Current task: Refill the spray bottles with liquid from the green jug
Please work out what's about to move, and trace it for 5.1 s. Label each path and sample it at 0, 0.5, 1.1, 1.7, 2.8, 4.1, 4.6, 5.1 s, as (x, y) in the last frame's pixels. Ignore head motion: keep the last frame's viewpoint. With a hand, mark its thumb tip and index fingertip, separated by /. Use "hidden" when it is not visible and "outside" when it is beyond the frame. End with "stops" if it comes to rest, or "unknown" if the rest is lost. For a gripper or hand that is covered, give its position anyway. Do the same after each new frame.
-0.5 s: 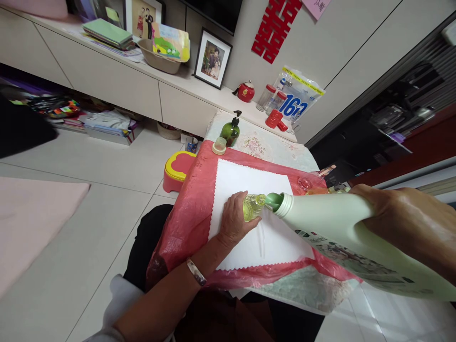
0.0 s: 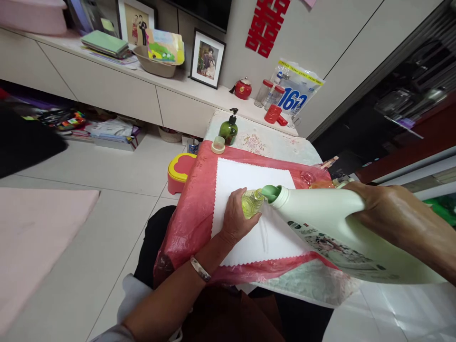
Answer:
pale green detergent jug: (336, 205) (329, 188) (302, 171) stops
gray and pale green trigger spray head: hidden (263, 198) (263, 198) (263, 198) (341, 179) (264, 182) (261, 183) (258, 186)
left hand: (256, 212)/(246, 190) (252, 207)/(241, 187) (253, 207)/(240, 187) (249, 204)/(240, 189) (245, 202)/(241, 190) (245, 202)/(241, 190) (255, 201)/(246, 187) unknown

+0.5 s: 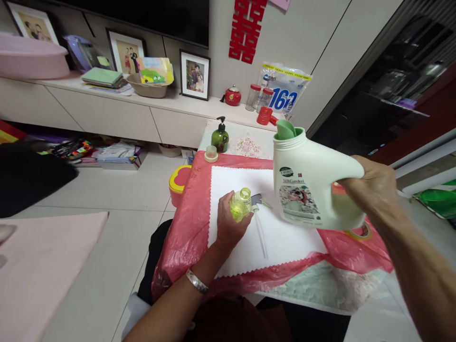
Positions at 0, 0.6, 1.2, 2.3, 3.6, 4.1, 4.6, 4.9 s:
pale green detergent jug: (310, 184) (293, 168) stops
gray and pale green trigger spray head: (259, 200) (259, 200) (259, 200) (326, 173) (253, 185) (251, 187) (248, 190) (251, 191)
left hand: (248, 212)/(233, 192) (249, 211)/(233, 193) (241, 209)/(233, 194) (237, 207)/(234, 195) (237, 208)/(234, 195) (246, 206)/(237, 192) unknown
right hand: (337, 176)/(339, 178) (303, 172)/(306, 169) (279, 204)/(277, 203) (319, 182)/(314, 173) (248, 199)/(247, 195) (246, 202)/(244, 197) (245, 204)/(243, 192) (255, 200)/(242, 201)

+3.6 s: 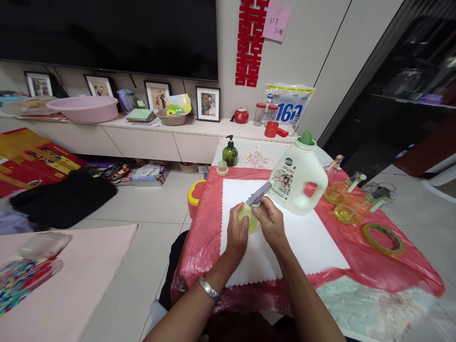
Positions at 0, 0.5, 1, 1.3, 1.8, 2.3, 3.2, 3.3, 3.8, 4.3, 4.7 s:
gray and pale green trigger spray head: (259, 194) (257, 195) (254, 198) (257, 200) (257, 202) (254, 207) (250, 201) (250, 201) (252, 198) stops

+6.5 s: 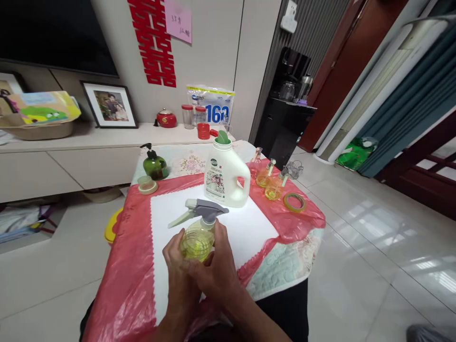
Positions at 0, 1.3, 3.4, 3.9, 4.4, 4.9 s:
yellow translucent spray bottle: (197, 244) hidden (279, 209) stops
gray and pale green trigger spray head: (204, 209) hidden (288, 193) stops
dark green round bottle: (155, 167) (155, 167) (180, 232) (185, 230) (188, 225) (187, 227)
black pump dispenser head: (149, 149) (149, 149) (167, 210) (176, 214) (181, 213) (176, 216)
left hand: (207, 251)/(181, 231) (216, 264)/(225, 250) (179, 215)/(174, 209) (187, 221)/(184, 214) (194, 226)/(187, 212) (192, 230)/(183, 212)

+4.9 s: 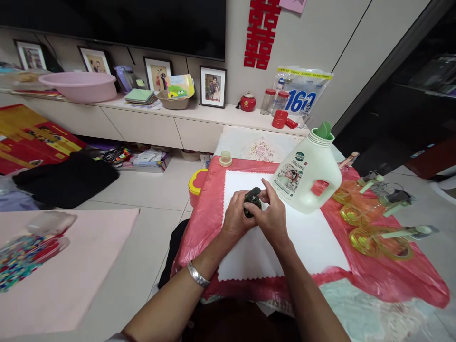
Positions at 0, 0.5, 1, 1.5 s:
black pump dispenser head: (253, 197) (258, 197) (257, 193) (316, 153)
right hand: (248, 203)/(260, 180) (248, 208)/(259, 177) (247, 208)/(261, 175) (304, 163)/(319, 141)

